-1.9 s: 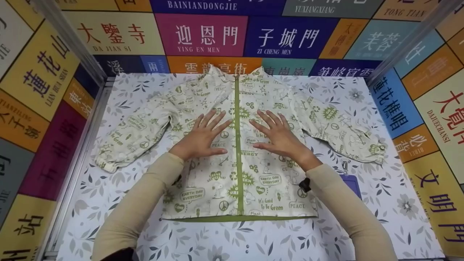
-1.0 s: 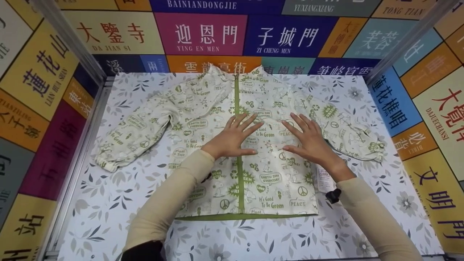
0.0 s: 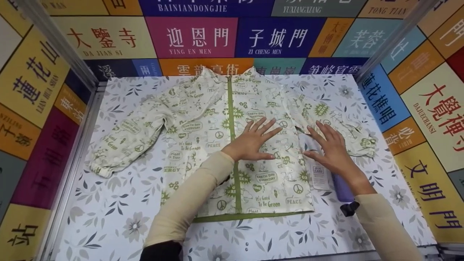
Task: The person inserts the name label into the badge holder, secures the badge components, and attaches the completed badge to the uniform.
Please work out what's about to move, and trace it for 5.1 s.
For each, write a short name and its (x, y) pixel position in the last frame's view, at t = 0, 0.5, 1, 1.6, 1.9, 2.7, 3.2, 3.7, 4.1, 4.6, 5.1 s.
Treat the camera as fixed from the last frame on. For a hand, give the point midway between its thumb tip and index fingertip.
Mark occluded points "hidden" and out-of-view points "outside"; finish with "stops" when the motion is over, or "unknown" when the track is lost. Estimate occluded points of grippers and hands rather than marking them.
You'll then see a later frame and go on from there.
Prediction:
blue plastic badge holder: (343, 188) (343, 188) (343, 188) (345, 185) (344, 184) (344, 181) (345, 179) (345, 176) (341, 169) (314, 151) (282, 142)
metal badge clip with clear strap: hidden hidden (339, 161) (339, 161) (339, 161) (336, 159) (333, 156) (333, 152) (330, 144) (308, 126) (274, 115)
left hand: (283, 139) (297, 144) (308, 151) (311, 155) unknown
right hand: (312, 137) (332, 144) (349, 154) (351, 182) (353, 190) (355, 188) (361, 184) (366, 180) (359, 172) (331, 155) (295, 145)

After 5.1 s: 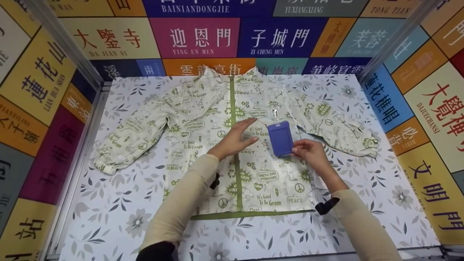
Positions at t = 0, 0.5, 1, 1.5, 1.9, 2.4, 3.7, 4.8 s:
blue plastic badge holder: (281, 138) (250, 135) (237, 130) (233, 133) (233, 134) (233, 135) (234, 136) (238, 137)
metal badge clip with clear strap: (276, 115) (244, 112) (232, 107) (229, 109) (229, 110) (229, 111) (227, 111) (233, 115)
left hand: (262, 125) (241, 118) (231, 117) (228, 119) (228, 120) (228, 120) (229, 124) (236, 126)
right hand: (296, 144) (266, 140) (253, 137) (248, 139) (247, 140) (247, 140) (247, 125) (242, 111)

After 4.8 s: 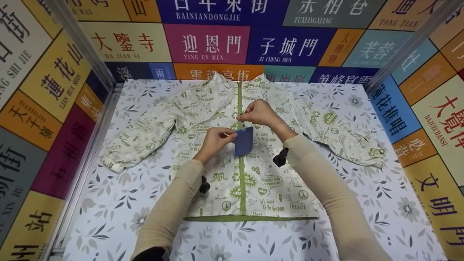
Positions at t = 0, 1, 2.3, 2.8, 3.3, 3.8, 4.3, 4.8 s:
blue plastic badge holder: (244, 141) (241, 139) (237, 141) (235, 142) stops
left hand: (243, 131) (242, 126) (242, 120) (242, 121) (244, 118) stops

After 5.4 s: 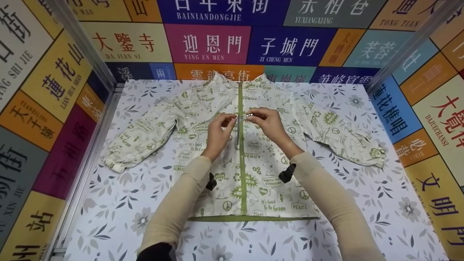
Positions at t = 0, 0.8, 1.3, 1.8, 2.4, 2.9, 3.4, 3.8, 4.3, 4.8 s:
metal badge clip with clear strap: (249, 116) (248, 117) (248, 117) (246, 117) (247, 117) (255, 118) (260, 122) (260, 124) (261, 126) (262, 130)
left hand: (241, 115) (239, 116) (239, 130) (240, 132) (240, 133) (235, 134) (230, 133) stops
right hand: (251, 112) (251, 113) (251, 114) (248, 115) (249, 114) (257, 114) (263, 119) (264, 121) (264, 123) (264, 127)

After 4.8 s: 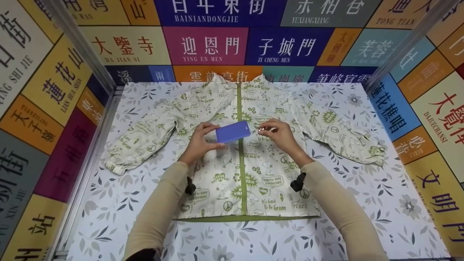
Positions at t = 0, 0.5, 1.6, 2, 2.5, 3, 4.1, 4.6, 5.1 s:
blue plastic badge holder: (233, 133) (232, 133) (234, 139) (235, 141) (237, 142) (240, 142) (241, 145) stops
metal badge clip with clear strap: (261, 130) (261, 133) (263, 140) (264, 139) (265, 140) (264, 141) (264, 141) (264, 141) hidden
left hand: (227, 133) (226, 133) (228, 138) (230, 139) (232, 141) stops
right hand: (263, 127) (263, 130) (265, 136) (266, 136) (266, 137) (262, 124) (256, 142) stops

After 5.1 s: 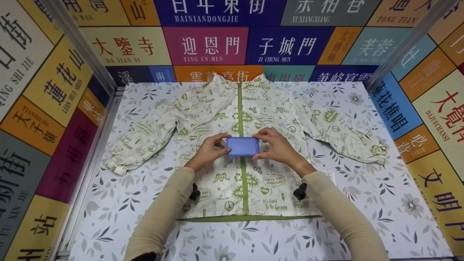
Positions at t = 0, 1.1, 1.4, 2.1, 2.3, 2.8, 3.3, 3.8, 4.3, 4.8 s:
left hand: (236, 139) (237, 142) (237, 145) (237, 146) (237, 145) (237, 146) (237, 145) (236, 144) (231, 144) (227, 143)
right hand: (257, 144) (259, 146) (259, 146) (262, 146) (262, 146) (262, 146) (264, 146) (265, 145) (271, 144) (276, 145)

